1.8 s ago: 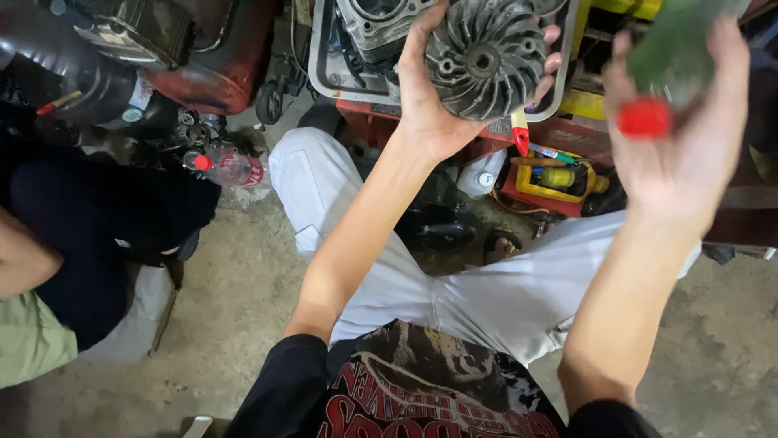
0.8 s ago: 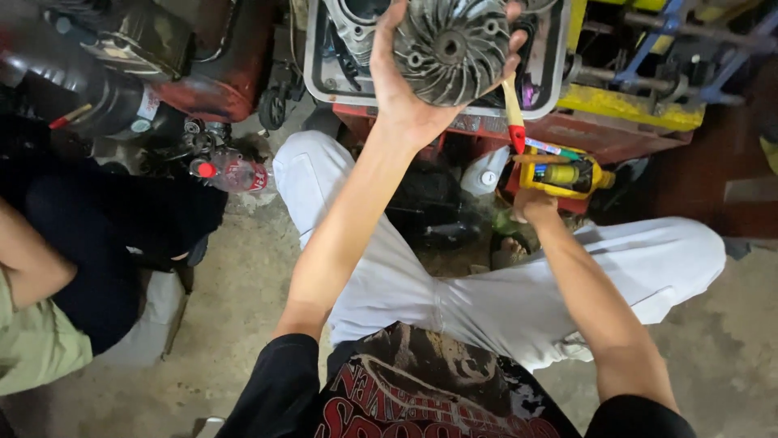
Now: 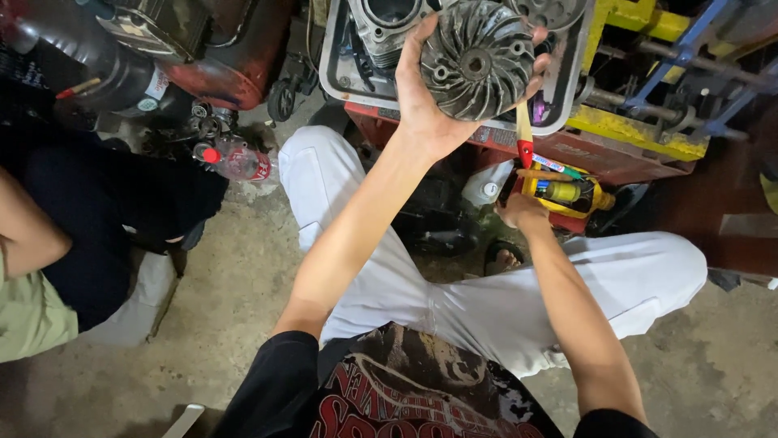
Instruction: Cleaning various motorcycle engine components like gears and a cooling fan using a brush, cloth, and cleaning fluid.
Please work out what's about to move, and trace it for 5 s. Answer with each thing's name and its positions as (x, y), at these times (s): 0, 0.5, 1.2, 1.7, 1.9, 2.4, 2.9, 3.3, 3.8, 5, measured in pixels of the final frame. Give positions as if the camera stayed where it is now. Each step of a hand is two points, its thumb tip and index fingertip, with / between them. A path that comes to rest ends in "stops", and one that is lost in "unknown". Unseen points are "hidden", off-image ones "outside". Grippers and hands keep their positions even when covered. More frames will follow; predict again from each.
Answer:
round finned metal cooling fan: (477, 62) (470, 54) (473, 65) (470, 68) (466, 69) (477, 78) (478, 79) (478, 84) (487, 90) (493, 88)
wooden paintbrush with red handle tip: (523, 123) (516, 124) (556, 97) (556, 107) (541, 132) (518, 157) (536, 139) (537, 138) (546, 167) (550, 162)
left hand: (435, 20)/(507, 11) (427, 16)/(510, 10) (429, 25)/(472, 26) (425, 24)/(467, 31) (426, 27)/(475, 31) (450, 23)/(523, 37) (457, 24)/(521, 37) (463, 30)/(520, 52) (470, 32)/(526, 56) (468, 32)/(539, 52)
right hand: (493, 209)/(514, 214) (510, 162)/(511, 109) (582, 83)/(557, 79) (577, 87)/(570, 85) (560, 115)/(543, 111) (568, 173)/(536, 168) (579, 149)/(556, 142) (586, 154)/(557, 128) (590, 201)/(567, 194) (579, 156)/(554, 157)

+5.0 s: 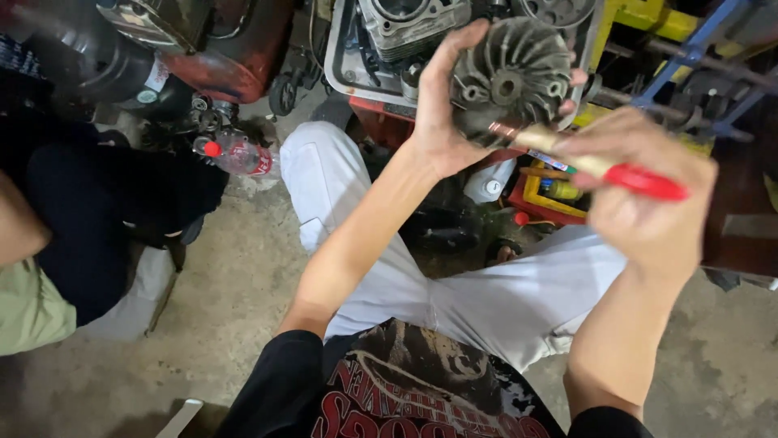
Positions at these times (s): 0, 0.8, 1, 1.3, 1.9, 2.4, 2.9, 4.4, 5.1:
round finned metal cooling fan: (508, 83) (503, 85) (499, 87) (490, 80) (486, 69) (483, 68) (489, 74) (511, 92) (516, 96)
wooden paintbrush with red handle tip: (577, 157) (645, 94) (665, 103) (592, 153) (582, 138) (678, 101) (655, 144) (581, 162) (628, 162)
left hand: (484, 24)/(556, 46) (473, 30)/(550, 46) (470, 28)/(549, 36) (455, 33)/(522, 33) (435, 34)/(479, 29) (424, 34)/(497, 19) (438, 31)/(509, 20) (475, 45)/(507, 61) (467, 51)/(486, 28)
right hand: (594, 153)/(568, 154) (669, 90)/(644, 90) (695, 107)/(680, 92) (611, 154)/(594, 149) (593, 148)/(585, 139) (715, 122)/(699, 109) (688, 127)/(668, 138) (605, 162)/(587, 156) (676, 170)/(651, 153)

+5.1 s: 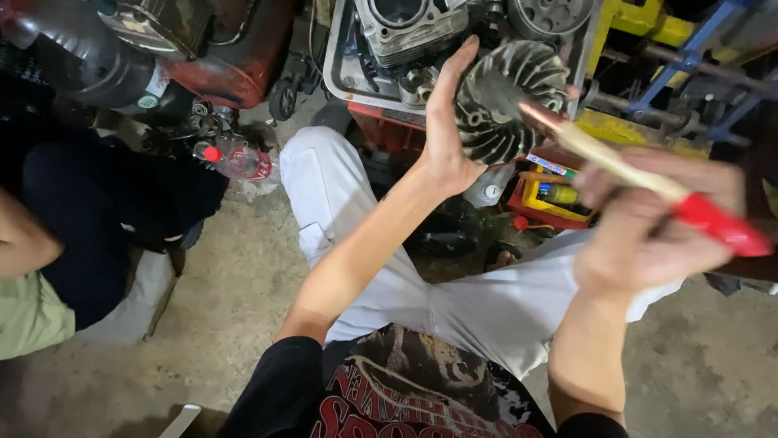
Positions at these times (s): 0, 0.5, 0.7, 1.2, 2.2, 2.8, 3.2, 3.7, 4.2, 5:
round finned metal cooling fan: (511, 102) (514, 114) (514, 114) (513, 111) (508, 110) (498, 98) (490, 94) (485, 91) (481, 92) (501, 104)
wooden paintbrush with red handle tip: (620, 168) (570, 195) (565, 196) (578, 180) (601, 158) (553, 179) (546, 187) (539, 200) (643, 155) (565, 208)
left hand: (461, 58)/(480, 36) (500, 172)/(469, 59) (463, 86)/(466, 50) (497, 178)/(476, 58) (457, 66)/(470, 45) (454, 61)/(486, 65) (450, 70)/(481, 73) (432, 68)/(485, 48) (438, 59)/(505, 36) (475, 57)/(528, 59)
right hand: (667, 175)/(642, 159) (567, 199)/(578, 180) (522, 177)/(537, 164) (545, 143)/(569, 141) (558, 123)/(588, 119) (520, 151)/(530, 154) (555, 162)/(522, 174) (523, 169)/(511, 186) (632, 127)/(625, 148) (545, 201)/(533, 210)

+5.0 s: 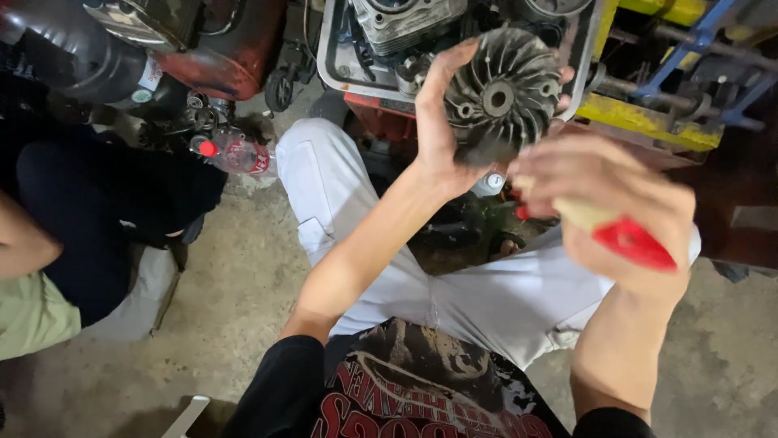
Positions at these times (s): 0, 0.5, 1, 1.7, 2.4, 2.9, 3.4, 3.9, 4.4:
round finned metal cooling fan: (501, 96) (494, 96) (498, 102) (496, 98) (503, 104) (509, 113) (509, 118) (520, 121) (514, 117)
wooden paintbrush with red handle tip: (569, 207) (593, 168) (547, 221) (573, 207) (581, 200) (596, 228) (631, 213) (610, 206) (578, 190)
left hand: (473, 47)/(530, 47) (471, 55)/(500, 56) (468, 56)/(489, 54) (467, 55)/(489, 50) (519, 139)/(486, 73) (508, 157)/(475, 78) (514, 158)/(458, 61) (516, 185)/(474, 64) (459, 73)/(471, 48)
right hand: (548, 199)/(535, 208) (586, 172)/(557, 155) (528, 251)/(517, 223) (561, 222)/(545, 204) (536, 171)/(539, 186) (695, 290)/(544, 222) (604, 210)/(616, 186) (574, 181)/(583, 171) (551, 154)/(536, 167)

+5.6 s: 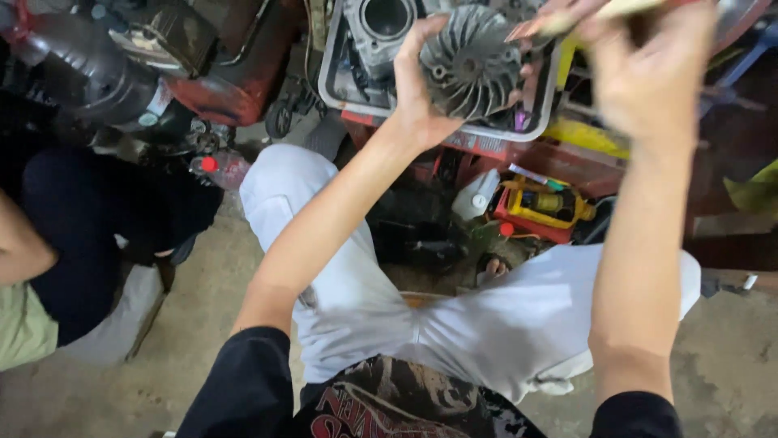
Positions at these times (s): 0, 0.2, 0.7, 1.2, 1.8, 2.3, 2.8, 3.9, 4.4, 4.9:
round finned metal cooling fan: (470, 63) (471, 61) (465, 82) (473, 84) (471, 81) (479, 82) (472, 71) (480, 87) (472, 89) (476, 95)
wooden paintbrush with red handle tip: (596, 12) outside (615, 57) (568, 70) (592, 70) (584, 60) (615, 48) (577, 77) (596, 73) (601, 62)
left hand: (443, 24)/(484, 23) (444, 22)/(465, 26) (438, 40)/(480, 40) (447, 53)/(451, 58) (446, 40)/(487, 46) (457, 44)/(483, 49) (449, 42)/(470, 47) (456, 53)/(486, 59) (446, 60)/(466, 63) (442, 116)/(423, 122)
right hand: (578, 5)/(595, 14) outside/(575, 6) (590, 47)/(576, 50) (540, 69)/(531, 76) (559, 66)/(555, 73) (572, 59)/(555, 66) (591, 34)/(589, 33) (557, 67)/(538, 78) (568, 58)/(565, 58) (580, 64)/(566, 63)

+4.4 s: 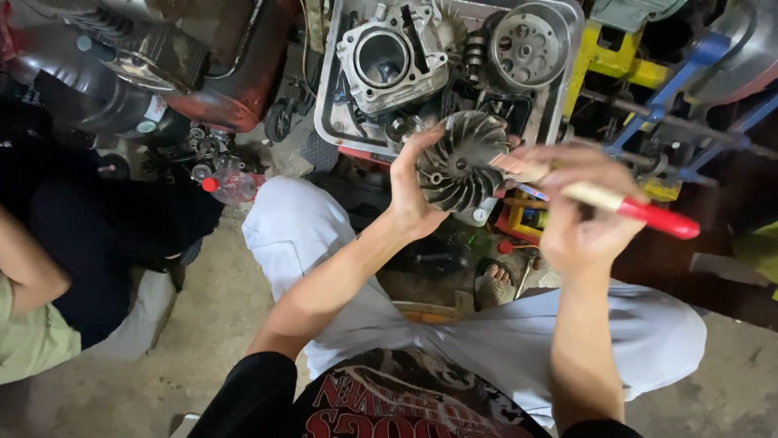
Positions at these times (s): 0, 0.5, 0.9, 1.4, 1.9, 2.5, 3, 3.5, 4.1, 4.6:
wooden paintbrush with red handle tip: (581, 191) (589, 170) (623, 176) (549, 186) (571, 177) (558, 191) (520, 224) (568, 205) (520, 207) (567, 204)
left hand: (435, 133)/(456, 133) (432, 182)/(414, 184) (443, 192)/(417, 178) (435, 130)/(479, 105) (434, 127)/(476, 105) (445, 136)/(488, 116) (434, 135)/(483, 111) (416, 122)/(491, 124) (388, 124)/(476, 114) (399, 120)/(494, 118)
right hand: (556, 163)/(550, 176) (569, 164)/(554, 168) (597, 150)/(590, 156) (526, 175)/(513, 181) (548, 153)/(548, 161) (555, 178)/(532, 181) (557, 261)/(489, 212) (545, 183)/(530, 197) (512, 193)/(496, 200) (539, 180)/(529, 187)

